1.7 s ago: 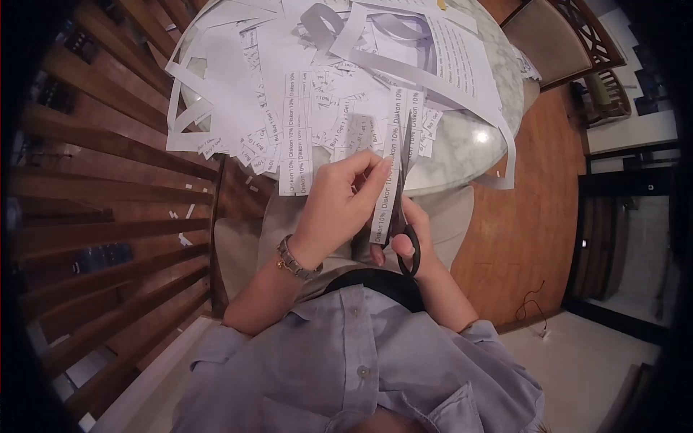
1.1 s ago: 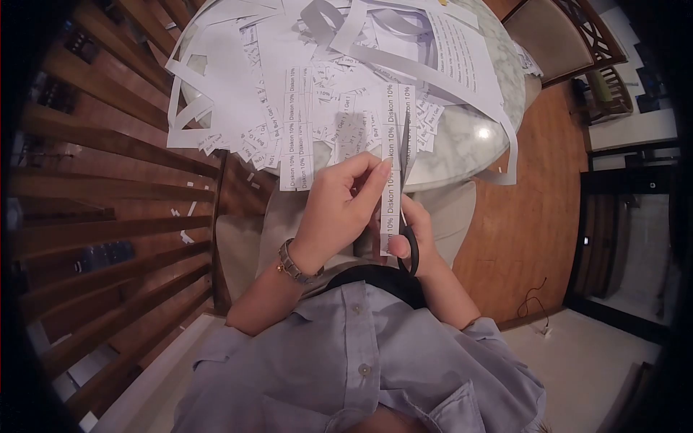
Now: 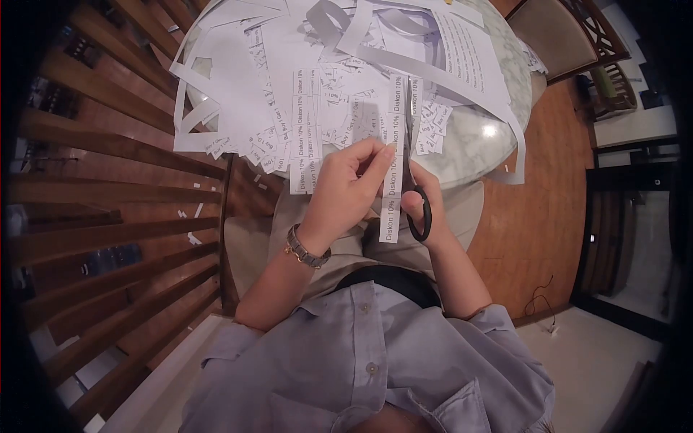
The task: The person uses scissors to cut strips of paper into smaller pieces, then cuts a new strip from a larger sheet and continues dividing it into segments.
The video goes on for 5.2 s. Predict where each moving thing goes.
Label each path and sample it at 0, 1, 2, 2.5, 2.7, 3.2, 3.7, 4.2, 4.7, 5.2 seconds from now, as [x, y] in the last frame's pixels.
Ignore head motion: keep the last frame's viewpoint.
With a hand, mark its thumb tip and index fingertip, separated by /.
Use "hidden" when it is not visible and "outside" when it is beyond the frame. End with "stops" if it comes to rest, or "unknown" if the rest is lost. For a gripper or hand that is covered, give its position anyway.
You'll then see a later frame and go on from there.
black-handled scissors: [408, 162] [400, 116] [430, 116] [442, 180] [438, 182] [440, 188] [440, 189] [436, 190] [431, 203] [408, 220]
paper strip printed Diskon 10%: [395, 157] [388, 123] [304, 125] stops
paper strip printed Diskon 10%: [416, 119] hidden [380, 129] [380, 129] [380, 129] [380, 129] [380, 129] [375, 135] [359, 142] [385, 156]
left hand: [390, 150]/[393, 163] [384, 118]/[387, 133] [301, 106]/[291, 124] [373, 194]/[362, 196] [383, 181]/[365, 173] [385, 169]/[364, 163] [386, 202]/[356, 212] [377, 184]/[376, 198] [363, 168]/[358, 167] [364, 173]/[362, 168]
right hand: [405, 196]/[378, 162] [388, 131]/[374, 124] [410, 133]/[400, 136] [409, 195]/[417, 197] [406, 197]/[414, 199] [408, 200]/[416, 202] [409, 201]/[416, 203] [406, 202]/[413, 205] [402, 240]/[405, 215] [440, 280]/[387, 242]

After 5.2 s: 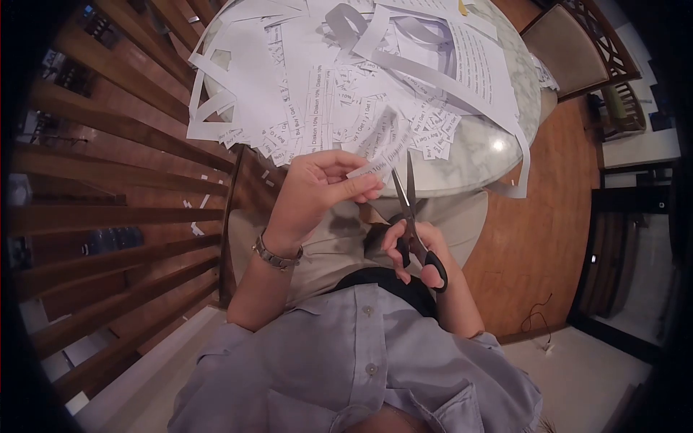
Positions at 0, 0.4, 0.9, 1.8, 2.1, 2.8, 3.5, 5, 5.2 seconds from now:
black-handled scissors: [410, 220] [402, 217] [401, 210] [450, 195] [450, 194] [443, 194] [441, 186] [419, 191] [418, 191]
paper strip printed Diskon 10%: [392, 155] [409, 167] [410, 169] [406, 152] [398, 158] [399, 162] [384, 155] [389, 159] [390, 158]
left hand: [370, 170]/[369, 166] [373, 175]/[374, 171] [377, 176]/[376, 172] [350, 158]/[352, 151] [333, 163]/[334, 159] [337, 162]/[338, 158] [340, 152]/[340, 151] [356, 157]/[354, 154] [357, 157]/[356, 154]
right hand: [437, 279]/[388, 241] [422, 276]/[383, 240] [411, 270]/[382, 235] [472, 255]/[413, 207] [471, 252]/[415, 207] [459, 262]/[412, 213] [440, 236]/[417, 211] [428, 252]/[395, 217] [421, 250]/[396, 216]

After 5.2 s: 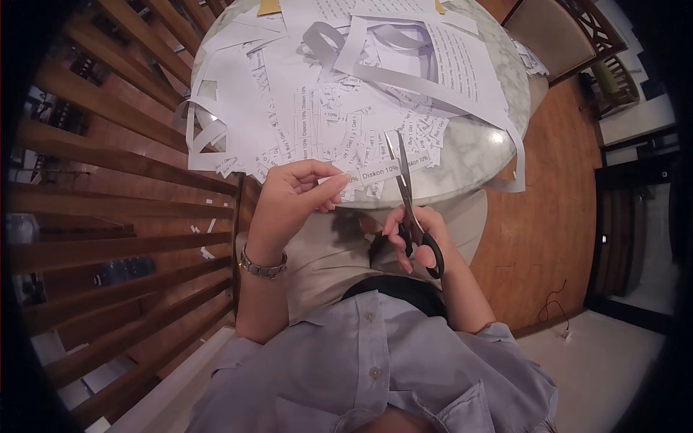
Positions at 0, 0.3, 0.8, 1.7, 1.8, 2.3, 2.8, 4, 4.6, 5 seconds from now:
black-handled scissors: [408, 202] [405, 199] [393, 218] [393, 212] [392, 210] [423, 197] [416, 202] stops
paper strip printed Diskon 10%: [377, 173] [362, 173] [353, 167] [376, 176] [367, 178] [354, 155] stops
left hand: [343, 177]/[343, 173] [342, 173]/[343, 170] [350, 168]/[350, 165] [366, 178]/[366, 176] [367, 176]/[367, 175] [326, 160]/[307, 154] [311, 192]/[293, 203] [295, 183]/[282, 186] [300, 183]/[286, 178] [281, 173]/[279, 172]
right hand: [415, 260]/[390, 229] [398, 251]/[390, 227] [404, 280]/[380, 243] [393, 271]/[382, 239] [385, 265]/[382, 238] [396, 238]/[402, 218] [390, 244]/[397, 222] stops

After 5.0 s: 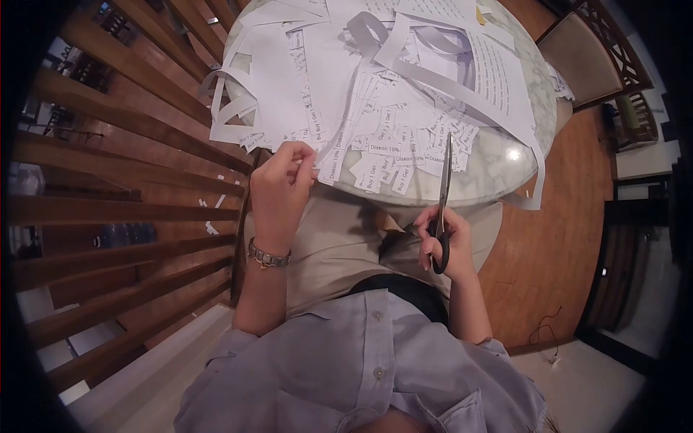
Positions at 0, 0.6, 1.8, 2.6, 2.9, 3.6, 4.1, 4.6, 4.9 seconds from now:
black-handled scissors: [442, 205] [437, 206] [424, 209] [433, 205] [433, 204] [415, 215] [421, 210] [422, 207] [419, 218]
paper strip printed Diskon 10%: [344, 117] [371, 132] [386, 160] [401, 168] [396, 167] [373, 165] [386, 175] [389, 172] [389, 160]
left hand: [311, 154]/[309, 153] [319, 152]/[310, 141] [320, 162]/[321, 153] [331, 166]/[332, 158] [332, 165]/[332, 156] [341, 163]/[339, 153] [354, 173]/[352, 163] [356, 170]/[354, 161] [356, 160]/[354, 152]
right hand: [413, 241]/[420, 221] [412, 244]/[417, 223] [430, 248]/[404, 231] [430, 239]/[413, 227] [425, 236]/[414, 227] [426, 267]/[397, 238] [425, 255]/[401, 231] [408, 241]/[404, 228] [427, 269]/[399, 238]

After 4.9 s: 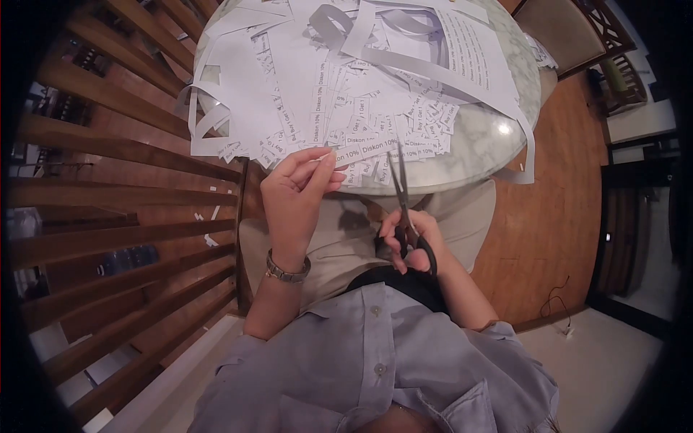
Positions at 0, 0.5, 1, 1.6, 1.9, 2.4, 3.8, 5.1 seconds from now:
black-handled scissors: [404, 207] [393, 204] [397, 195] [423, 201] [428, 194] [425, 197] stops
paper strip printed Diskon 10%: [358, 153] [382, 165] [372, 157] hidden hidden hidden hidden hidden
paper strip printed Diskon 10%: [321, 105] [321, 105] [321, 105] [321, 105] [321, 105] [319, 108] [319, 104] [337, 105]
left hand: [330, 156]/[328, 149] [355, 165]/[353, 157] [359, 154]/[358, 149] [325, 137]/[300, 115] [326, 142]/[307, 121] [320, 140]/[302, 122] [299, 121]/[293, 115] [307, 128]/[308, 129]
right hand: [417, 259]/[387, 229] [390, 262]/[378, 229] [382, 236]/[382, 222] [411, 259]/[401, 220] [414, 244]/[404, 213] [408, 244]/[402, 215] [406, 243]/[403, 217] [407, 248]/[401, 217]

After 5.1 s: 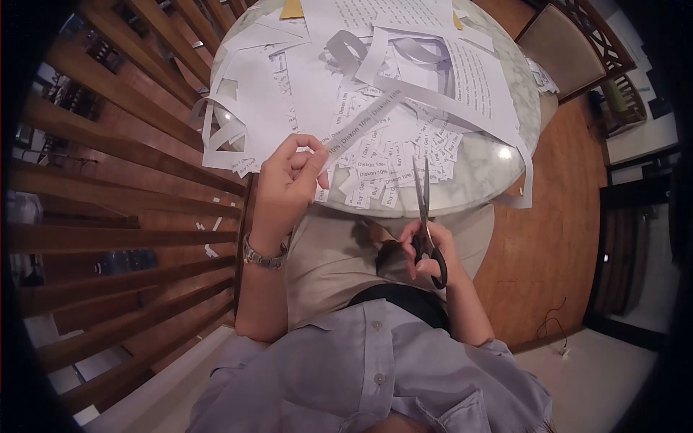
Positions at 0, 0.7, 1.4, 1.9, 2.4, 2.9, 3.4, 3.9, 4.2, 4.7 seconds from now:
black-handled scissors: [424, 221] [422, 222] [421, 218] [413, 228] [410, 227] [411, 225] [413, 217] [408, 228] [403, 227] [403, 222]
paper strip printed Diskon 10%: [353, 132] [386, 196] [373, 190] [374, 175] [388, 192] [390, 194] [374, 193] [374, 167] [396, 191] [393, 189]
paper strip printed Diskon 10%: [349, 136] [337, 147] stops
left hand: [323, 151]/[323, 152] [362, 190]/[361, 192] [363, 184]/[361, 184] [366, 178]/[365, 167] [381, 194]/[374, 184] [384, 197]/[380, 186] [371, 192]/[373, 175] [361, 174]/[358, 160] [380, 191]/[368, 170] [383, 190]/[371, 173]
right hand: [410, 267]/[405, 239] [421, 281]/[403, 244] [404, 262]/[405, 241] [421, 286]/[396, 248] [414, 287]/[394, 248] [410, 282]/[396, 247] [400, 260]/[400, 242] [411, 287]/[390, 248] [407, 286]/[386, 248] [392, 272]/[388, 244]

